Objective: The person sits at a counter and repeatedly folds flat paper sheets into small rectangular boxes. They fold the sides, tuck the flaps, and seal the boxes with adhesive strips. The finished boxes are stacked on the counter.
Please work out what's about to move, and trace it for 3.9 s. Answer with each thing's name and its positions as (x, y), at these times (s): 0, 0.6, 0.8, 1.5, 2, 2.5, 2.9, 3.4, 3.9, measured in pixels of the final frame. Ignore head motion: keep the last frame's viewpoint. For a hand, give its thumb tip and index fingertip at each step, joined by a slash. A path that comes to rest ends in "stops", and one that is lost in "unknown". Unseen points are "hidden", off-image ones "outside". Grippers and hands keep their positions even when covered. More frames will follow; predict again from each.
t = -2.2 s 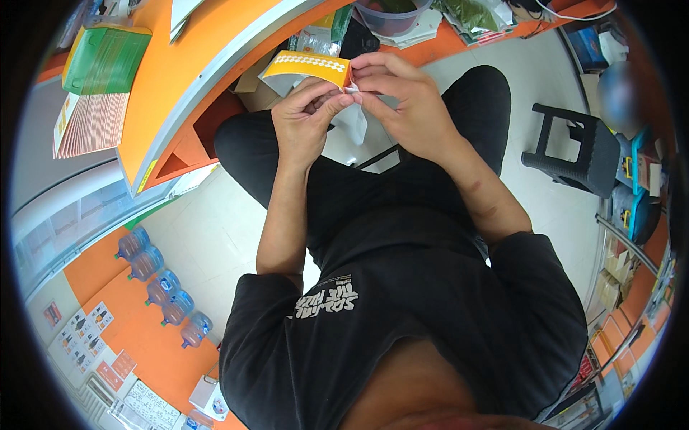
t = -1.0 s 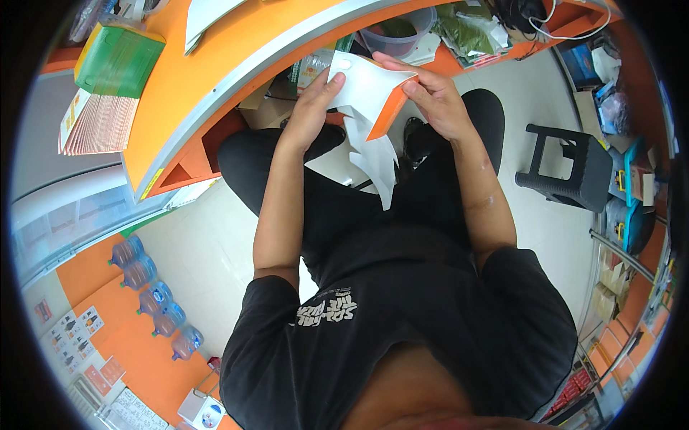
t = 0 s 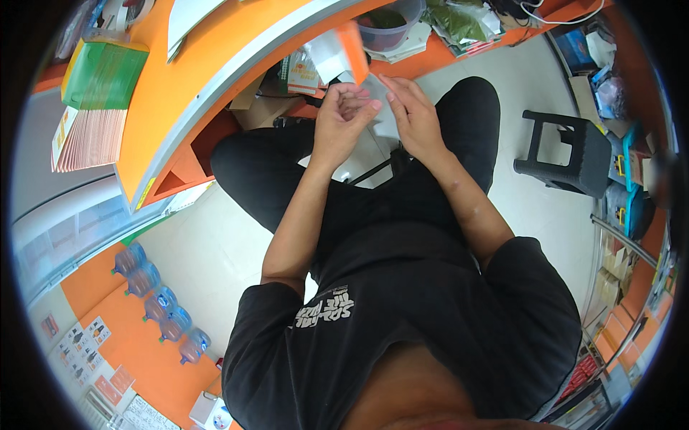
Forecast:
orange, green and white paper food box: (344, 67) (358, 80) (373, 66) (352, 68) (356, 107) (358, 106) (349, 105) (343, 140) (320, 111)
left hand: (378, 107)/(359, 89) (365, 101)/(359, 86) (377, 116)/(377, 100) (351, 91)/(352, 91) (372, 103)/(378, 101) (379, 109)/(384, 98) (367, 106)/(371, 92) (311, 108)/(337, 98) (363, 106)/(355, 93)
right hand: (387, 98)/(382, 76) (367, 112)/(383, 92) (362, 90)/(390, 86) (384, 85)/(385, 76) (391, 107)/(388, 98) (395, 103)/(392, 96) (389, 117)/(377, 99) (375, 128)/(372, 85) (359, 120)/(359, 87)

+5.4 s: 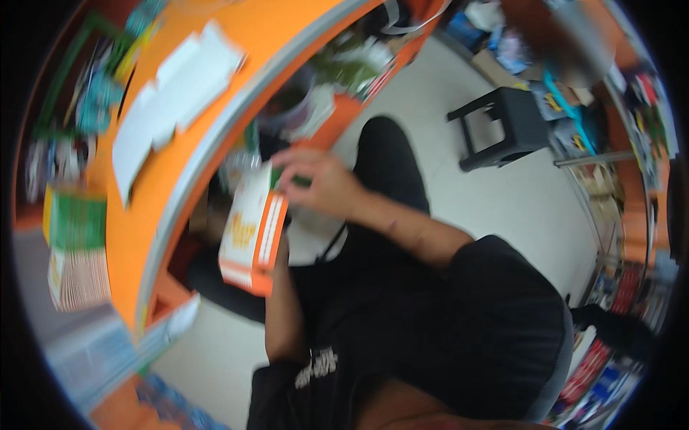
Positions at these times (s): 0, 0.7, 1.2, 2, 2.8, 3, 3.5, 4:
orange, green and white paper food box: (254, 226) (252, 225) (252, 228) (279, 186) (285, 208) (284, 210) (275, 207) (263, 205)
left hand: (270, 203)/(264, 193) (269, 199)/(268, 189) (267, 197)/(266, 189) (316, 207)/(311, 199) (271, 190)/(267, 184) (276, 192)/(269, 186) (279, 195)/(272, 183) (270, 196)/(260, 186)
right hand: (284, 191)/(288, 185) (285, 186)/(287, 179) (284, 192)/(279, 181) (284, 198)/(285, 176) (284, 184)/(282, 176) (285, 179)/(281, 175) (282, 187)/(275, 180) (276, 195)/(268, 185)

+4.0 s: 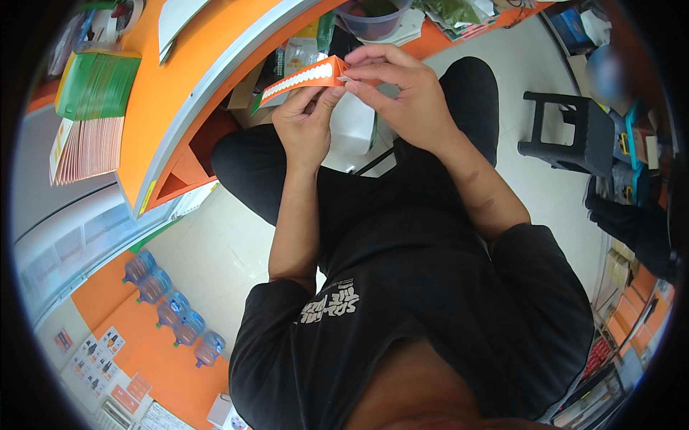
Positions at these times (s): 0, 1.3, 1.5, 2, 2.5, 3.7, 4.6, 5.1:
orange, green and white paper food box: (332, 95) (359, 108) (349, 97) (350, 78) (347, 77) (363, 109) (395, 136) (302, 97)
left hand: (342, 87)/(333, 73) (353, 109)/(343, 98) (322, 90)/(314, 88) (331, 104)/(325, 94) (322, 103)/(324, 94) (324, 76)/(323, 73) (341, 82)/(350, 96) (152, 176)/(163, 107)
right hand: (354, 86)/(348, 73) (358, 93)/(352, 85) (365, 101)/(361, 92) (350, 105)/(352, 98) (340, 104)/(343, 96) (386, 50)/(379, 39) (401, 38)/(406, 63) (374, 81)/(314, 95)

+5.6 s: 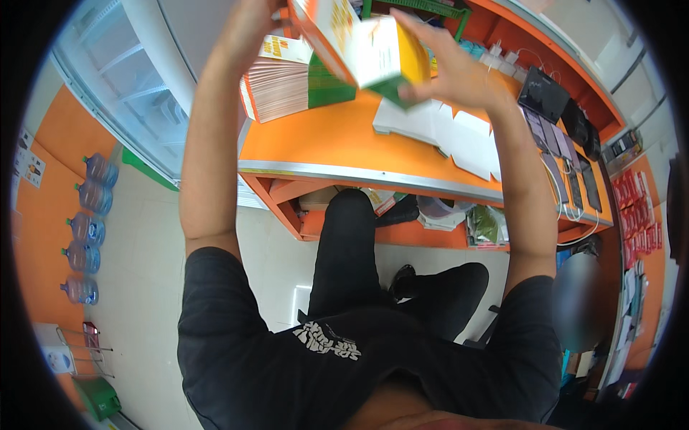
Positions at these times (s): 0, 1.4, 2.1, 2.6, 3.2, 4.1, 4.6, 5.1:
orange, green and white paper food box: (361, 48) (298, 45) (299, 52) (294, 50) (298, 44) stops
left hand: outside (288, 54)/(289, 42) (286, 53)/(284, 42) (284, 55)/(281, 44) outside (420, 328)/(444, 308) (440, 325)/(446, 314) (444, 320)/(451, 312)
right hand: (400, 91)/(396, 14) (295, 43)/(303, 22) (291, 35)/(311, 17) (299, 26)/(312, 1) (433, 358)/(432, 350) (436, 363)/(445, 360) (428, 378)/(432, 357) (424, 372)/(441, 350)

